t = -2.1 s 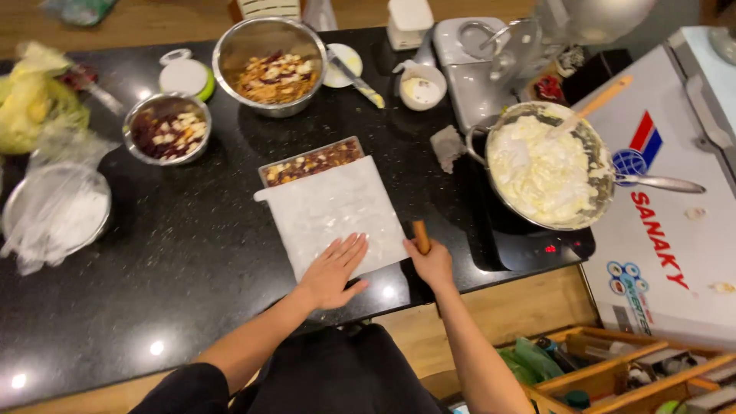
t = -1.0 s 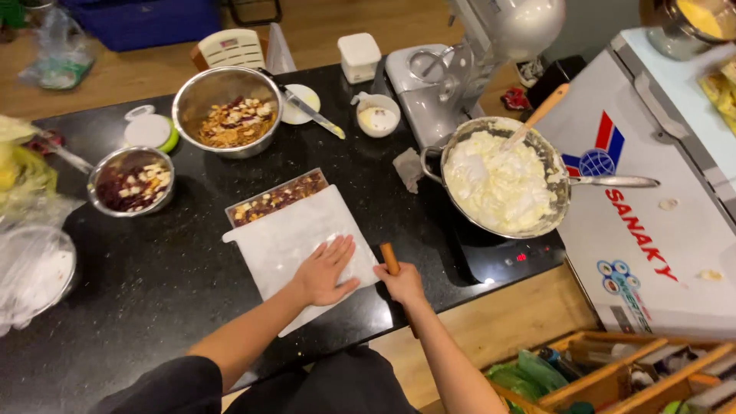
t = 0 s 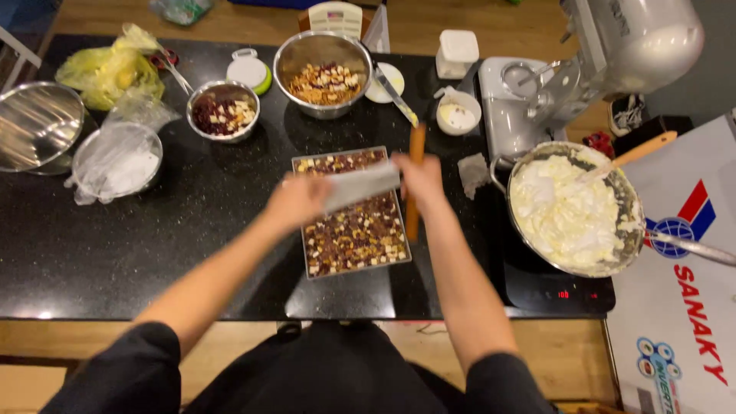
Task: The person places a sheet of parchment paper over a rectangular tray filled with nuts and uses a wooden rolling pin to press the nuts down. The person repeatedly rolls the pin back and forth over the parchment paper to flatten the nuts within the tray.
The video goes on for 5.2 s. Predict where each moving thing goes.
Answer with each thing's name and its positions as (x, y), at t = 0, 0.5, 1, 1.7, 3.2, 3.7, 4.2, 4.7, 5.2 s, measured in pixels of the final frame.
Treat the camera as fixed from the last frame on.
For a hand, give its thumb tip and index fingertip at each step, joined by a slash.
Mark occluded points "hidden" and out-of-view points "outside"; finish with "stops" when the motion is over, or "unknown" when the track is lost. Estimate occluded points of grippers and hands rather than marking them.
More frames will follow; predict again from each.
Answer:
white parchment paper sheet: (357, 186) (351, 193) (351, 216) (351, 213) (354, 214) (354, 217) stops
wooden rolling pin: (414, 182) (440, 245) (425, 281) (426, 264) (425, 278) stops
left hand: (331, 189)/(327, 198) (342, 236)/(355, 230) (369, 278)/(382, 255) (372, 263)/(376, 222) (370, 265)/(368, 217) (352, 270)/(354, 223) (338, 272)/(343, 223) (319, 277)/(331, 226) (325, 250)/(324, 234)
right hand: (395, 158)/(399, 169) (417, 220)/(423, 228) (404, 258)/(412, 264) (406, 245)/(409, 254) (408, 254)/(414, 262) (408, 256)/(414, 264) (407, 256)/(414, 262) (406, 256)/(416, 260) (408, 249)/(419, 252)

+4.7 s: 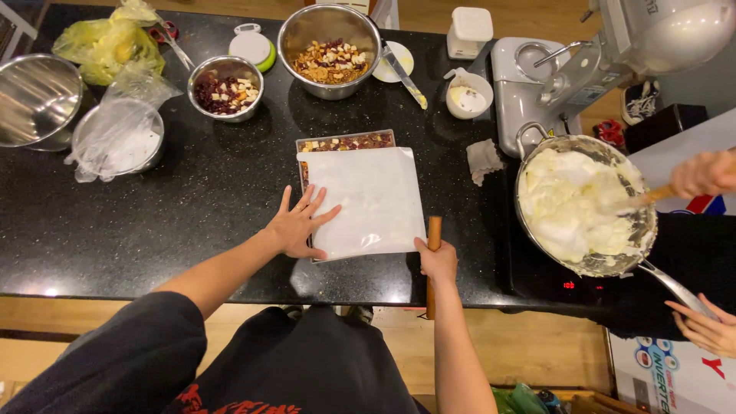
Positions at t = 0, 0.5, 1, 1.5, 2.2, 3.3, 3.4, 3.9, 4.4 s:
white parchment paper sheet: (363, 201) (364, 203) (361, 188) (356, 213) (359, 210) (358, 209) (359, 215) stops
wooden rolling pin: (434, 266) (436, 260) (443, 210) (429, 266) (431, 257) (432, 262) stops
left hand: (328, 259)/(340, 209) (334, 233)/(333, 216) (314, 228)/(317, 225) (351, 302)/(328, 245) (365, 267)/(323, 239) (364, 226)/(337, 195) (361, 232)/(337, 195) (365, 209)/(341, 175) (385, 219)/(362, 176)
right hand: (415, 240)/(424, 245) (417, 234)/(427, 237) (421, 184)/(429, 193) (412, 244)/(417, 249) (412, 236)/(416, 240) (413, 244)/(420, 245) (416, 248)/(418, 254) stops

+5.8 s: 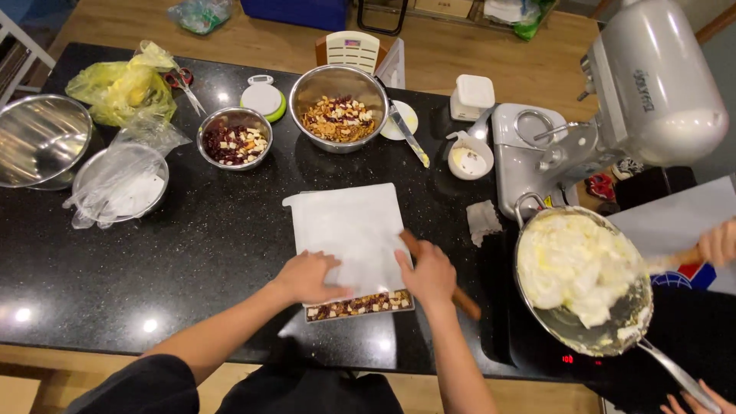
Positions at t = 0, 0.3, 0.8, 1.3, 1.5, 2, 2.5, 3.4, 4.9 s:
wooden rolling pin: (440, 275) (352, 217) (353, 206) (357, 211) (357, 205) (356, 224) (355, 218) (359, 251) (422, 273)
left hand: (351, 291)/(340, 266) (315, 220)/(317, 207) (346, 193)/(329, 172) (349, 215)/(333, 187) (347, 184)/(328, 159) (348, 195)/(328, 171) (346, 181)/(327, 156) (351, 225)/(332, 201) (317, 275)/(312, 290)
right hand: (398, 254)/(417, 248) (330, 229)/(320, 213) (368, 187)/(383, 161) (375, 209)/(382, 183) (367, 185)/(379, 160) (359, 194)/(373, 169) (359, 181)/(370, 155) (366, 218)/(380, 192) (409, 279)/(418, 283)

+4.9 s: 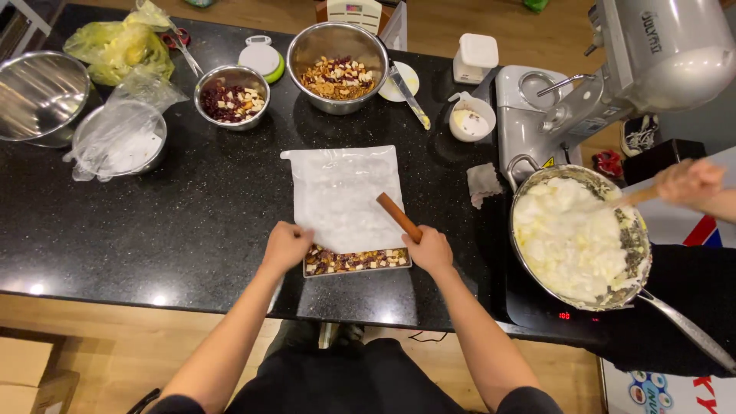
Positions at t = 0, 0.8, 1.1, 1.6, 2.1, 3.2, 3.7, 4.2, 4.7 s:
white parchment paper sheet: (347, 199) (350, 223) (350, 221) (350, 221) (350, 221) (348, 223) (344, 206) (352, 138) (347, 188)
wooden rolling pin: (415, 232) (416, 247) (358, 236) (359, 237) (356, 254) (394, 234) (434, 203) (465, 154) (386, 196)
left hand: (311, 234)/(305, 249) (304, 263)/(286, 263) (340, 223)/(333, 201) (353, 230)/(337, 201) (357, 257)/(341, 228) (306, 271)/(299, 280) (312, 229)/(313, 235) (298, 167)/(307, 179) (305, 237)/(292, 233)
right hand: (402, 238)/(411, 242) (396, 250)/(413, 245) (344, 254)/(343, 232) (370, 222)/(384, 197) (370, 260)/(383, 229) (397, 246)/(407, 234) (412, 211)/(419, 220) (439, 159)/(451, 167) (380, 204)/(384, 189)

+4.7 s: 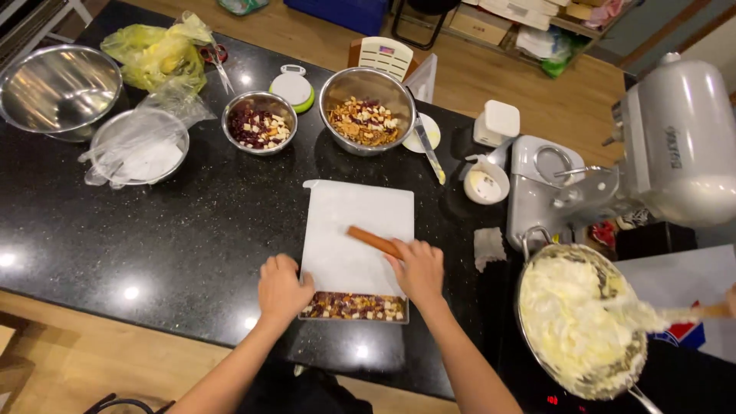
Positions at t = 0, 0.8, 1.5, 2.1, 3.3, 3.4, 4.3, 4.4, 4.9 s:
white parchment paper sheet: (358, 237) (362, 223) stops
wooden rolling pin: (393, 250) (363, 214) (363, 207) (361, 233) (363, 224) (361, 253) (359, 248) (361, 249) (359, 273)
left hand: (306, 277)/(293, 270) (354, 198)/(340, 169) (349, 180)/(329, 155) (352, 210)/(334, 183) (361, 197)/(346, 166) (361, 245)/(346, 216) (352, 216)/(336, 188) (359, 221)/(341, 193) (357, 278)/(342, 244)
right hand: (386, 257)/(392, 242) (375, 199)/(392, 177) (376, 191)/(398, 170) (374, 217)/(393, 195) (371, 199)/(387, 172) (370, 247)/(385, 219) (368, 234)/(380, 213) (371, 220)/(387, 195) (370, 275)/(383, 245)

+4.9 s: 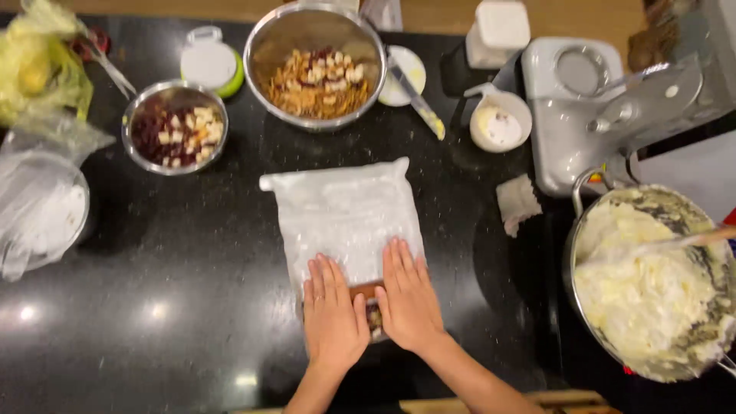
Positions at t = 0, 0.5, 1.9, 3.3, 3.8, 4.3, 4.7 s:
wooden rolling pin: (363, 292) (355, 240) (354, 255) (354, 236) (347, 228) (346, 232) (356, 304)
left hand: (362, 298)/(334, 262) (339, 229)/(308, 197) (330, 232)/(320, 206) (344, 203)/(315, 171) (334, 205)/(306, 172) (328, 228)/(286, 196) (340, 264)/(316, 229)
right hand: (378, 289)/(385, 249) (365, 224)/(384, 190) (359, 213)/(366, 214) (355, 200)/(368, 164) (358, 205)/(375, 170) (359, 224)/(383, 184) (371, 262)/(380, 235)

